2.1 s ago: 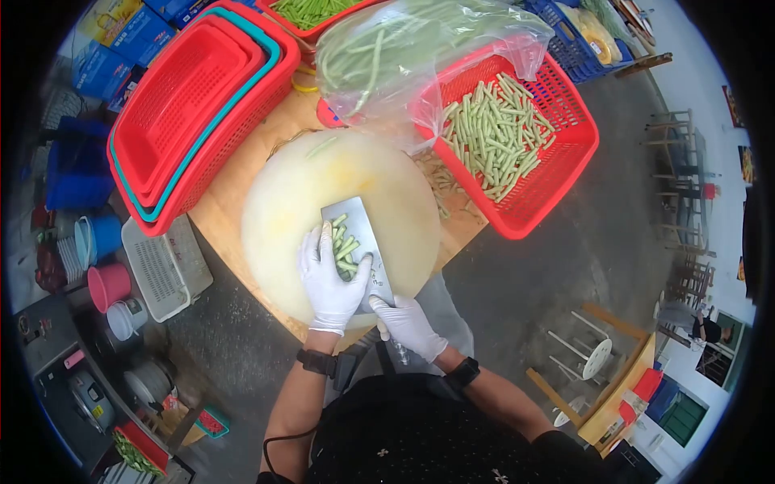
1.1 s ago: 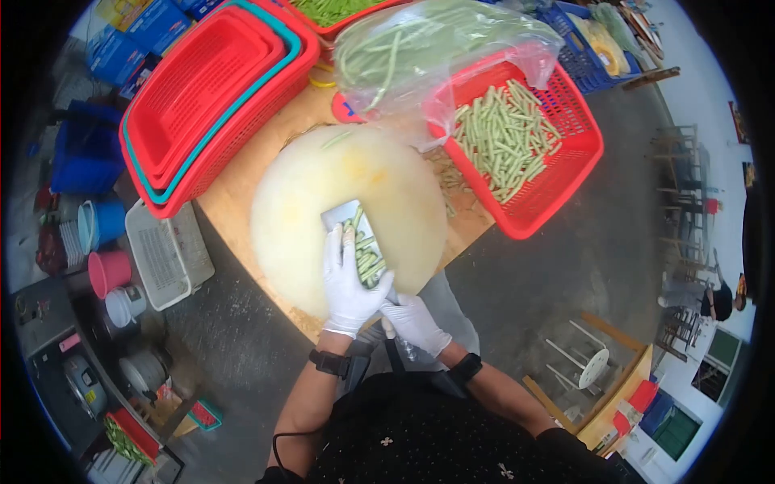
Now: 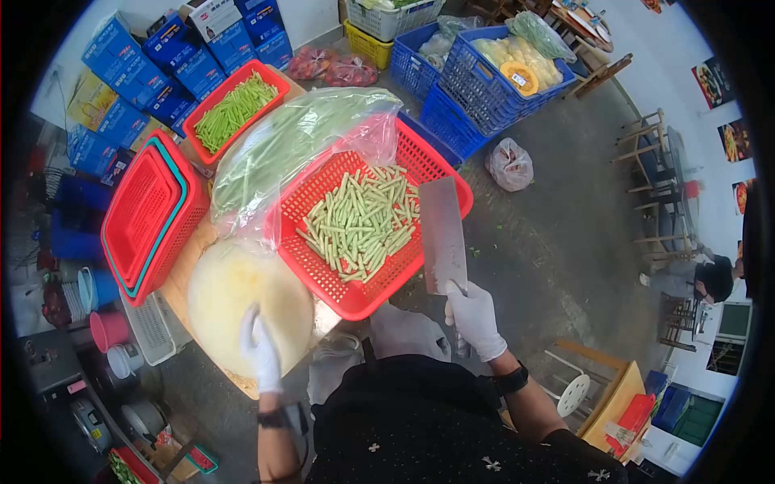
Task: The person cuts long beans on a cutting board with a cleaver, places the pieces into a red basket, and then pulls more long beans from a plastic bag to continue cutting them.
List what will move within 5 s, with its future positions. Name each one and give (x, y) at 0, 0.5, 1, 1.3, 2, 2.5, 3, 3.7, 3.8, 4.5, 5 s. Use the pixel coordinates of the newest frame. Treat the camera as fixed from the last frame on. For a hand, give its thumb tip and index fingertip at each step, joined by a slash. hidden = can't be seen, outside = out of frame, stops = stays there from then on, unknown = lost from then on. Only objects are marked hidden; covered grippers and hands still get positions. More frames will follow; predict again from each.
steel cleaver: (443, 242) (252, 331) (234, 317) (230, 320) (225, 312) stops
clear plastic bag of long beans: (297, 151) (297, 151) (297, 151) (297, 151) (297, 151) (297, 136) (286, 146) (283, 147) (282, 149) (279, 156) (270, 158)
left hand: (258, 319)/(254, 307) (300, 421)/(306, 416) (291, 417)/(299, 415) (280, 412)/(288, 411) (267, 233)/(237, 222) (207, 190)/(210, 193) (184, 154)/(186, 156) (185, 149)/(189, 142) (190, 155)/(191, 147) (196, 164)/(197, 157) (189, 166)/(189, 160)
right hand: (447, 284)/(443, 297) (302, 347)/(295, 334) (265, 320)/(254, 310) (272, 333)/(276, 329) (431, 287)/(425, 277) (415, 188)/(406, 186) (309, 121)/(312, 99) (291, 127)/(282, 112) (291, 124)/(284, 114) (289, 128)/(288, 128) (281, 115)/(279, 117)

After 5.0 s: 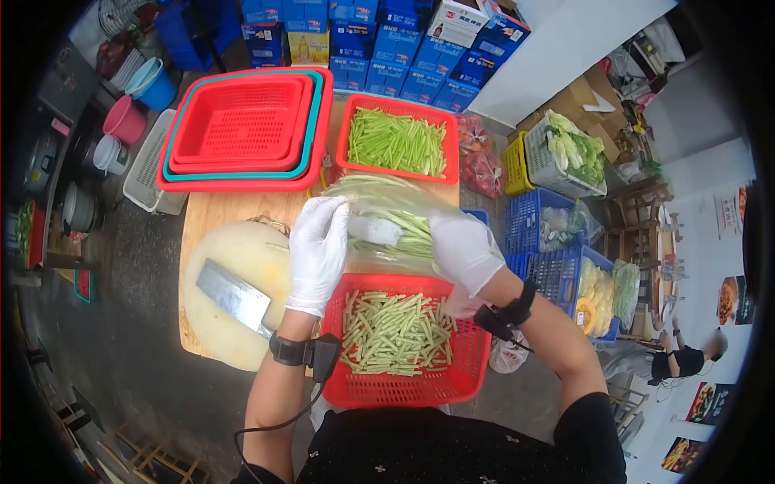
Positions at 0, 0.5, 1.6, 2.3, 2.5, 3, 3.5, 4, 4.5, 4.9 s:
clear plastic bag of long beans: (390, 227) (401, 233) (409, 233) (400, 233) (403, 232) (403, 231) (407, 232) (398, 229) (401, 224) (416, 238)
bunch of long beans: (412, 236) (431, 248) (461, 270) (480, 256) (488, 248) (525, 218) (521, 228) (519, 220) (580, 179) (563, 218)
left hand: (344, 209)/(348, 199) (358, 227)/(356, 214) (334, 228)/(342, 215) (360, 263)/(379, 236) (366, 263)/(377, 240) (353, 258)/(360, 245) (403, 275)/(401, 245) (375, 253)/(373, 238) (375, 251)/(340, 224) (375, 287)/(334, 246)
right hand: (442, 232)/(439, 231) (472, 249)/(467, 240) (503, 296)/(493, 271) (517, 291)/(510, 256) (522, 285)/(516, 249) (541, 273)/(538, 244) (527, 280)/(523, 246) (537, 273)/(534, 243) (571, 240)/(566, 207) (568, 279)/(571, 195)

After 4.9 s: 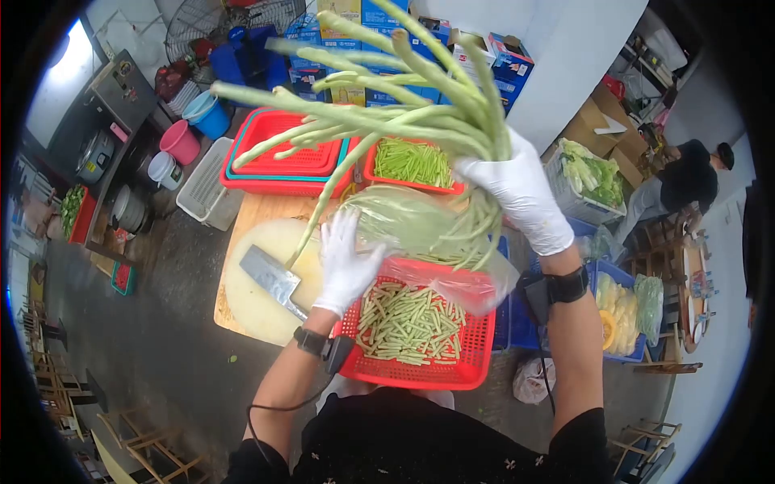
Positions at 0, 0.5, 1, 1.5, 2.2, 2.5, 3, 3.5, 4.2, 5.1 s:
bunch of long beans: (448, 127) (327, 264) (266, 270) (222, 265) (267, 287) (276, 294) (274, 295) (262, 291) (255, 289) (246, 286)
left hand: (379, 245)/(350, 209) (322, 260)/(321, 245) (275, 275)/(275, 254) (210, 267)/(228, 259) (266, 307)/(263, 272) (260, 308)/(267, 281) (256, 312)/(260, 283) (240, 309)/(240, 270) (218, 306)/(220, 303) (222, 303)/(228, 301)
right hand: (461, 160)/(459, 120) (352, 300)/(345, 286) (282, 307)/(296, 287) (252, 282)/(247, 262) (283, 320)/(276, 292) (305, 357)/(312, 349) (301, 355)/(309, 353) (286, 347)/(296, 344) (262, 310)/(264, 305) (248, 306)/(247, 299)

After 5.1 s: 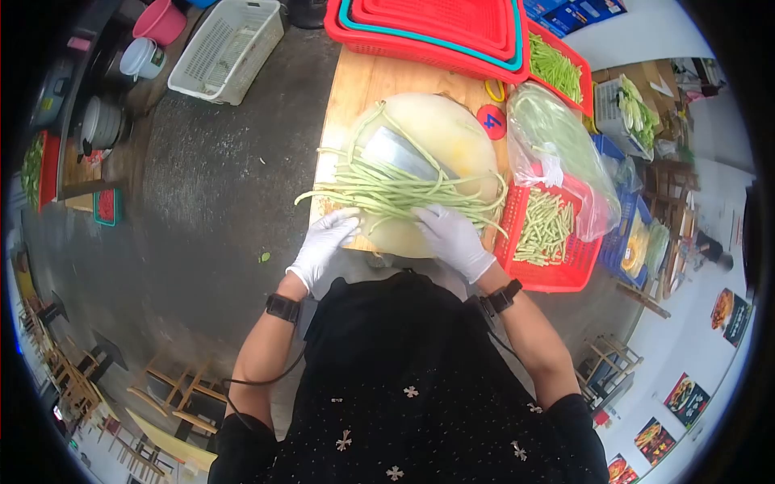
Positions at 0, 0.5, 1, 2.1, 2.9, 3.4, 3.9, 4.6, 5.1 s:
bunch of long beans: (400, 194) (388, 200) (257, 294) (312, 210) (245, 265) (249, 275) (234, 276) (299, 230) (289, 242)
left hand: (352, 221)/(351, 214) (340, 198)/(361, 185) (203, 279)/(214, 276) (283, 187)/(311, 160) (182, 242)/(202, 231) (192, 252)/(208, 247) (168, 237)/(187, 229) (272, 209)/(301, 197) (257, 228)/(285, 204)
right hand: (421, 226)/(416, 215) (393, 239)/(382, 220) (373, 217)/(372, 210) (334, 216)/(336, 201) (390, 190)/(392, 177) (382, 235)/(386, 226) (408, 202)/(410, 190) (339, 252)/(338, 238) (337, 251)/(334, 257)

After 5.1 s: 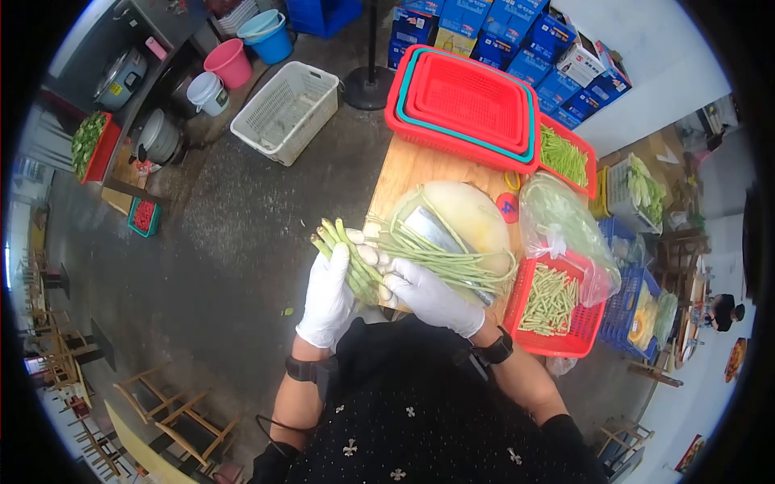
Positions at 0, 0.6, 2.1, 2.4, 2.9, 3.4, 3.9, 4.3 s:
bunch of long beans: (355, 264) (346, 271) (375, 265) (383, 246) (379, 240) (377, 233) (390, 240) (395, 235)
left hand: (341, 245)/(358, 236) (327, 246)/(340, 243) (377, 222)/(390, 223) (367, 202)/(383, 198) (353, 200)/(365, 188) (361, 202)/(373, 189) (385, 220)/(393, 211) (390, 223)/(405, 212)
right hand: (386, 278)/(381, 285) (385, 292)/(383, 279) (470, 246)/(472, 234) (433, 285)/(433, 274) (432, 300)/(416, 292) (414, 257)/(416, 246) (403, 267)/(409, 257) (407, 251)/(414, 239)

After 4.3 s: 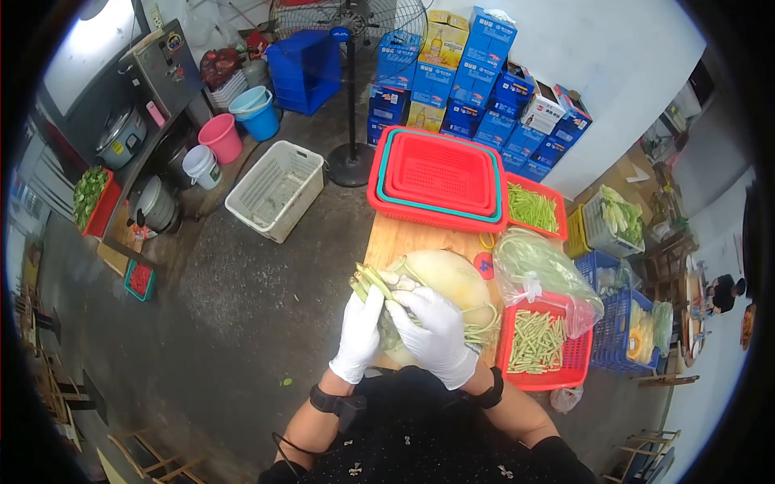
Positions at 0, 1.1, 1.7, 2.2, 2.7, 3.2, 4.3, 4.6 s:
bunch of long beans: (381, 296) (342, 332) (332, 353) (341, 335) (365, 272) (367, 282) (314, 330) (339, 321)
left hand: (377, 288)/(388, 279) (322, 303)/(330, 301) (305, 332)/(311, 331) (325, 311)/(331, 311) (356, 249)/(366, 247) (360, 260)/(374, 252) (287, 304)/(292, 298) (317, 285)/(325, 281)
right hand: (392, 308)/(396, 298) (434, 315)/(437, 312) (401, 273)/(410, 274) (405, 259)/(404, 261) (396, 269)/(398, 258) (378, 280)/(382, 267) (435, 294)/(438, 292) (437, 284)/(437, 282)

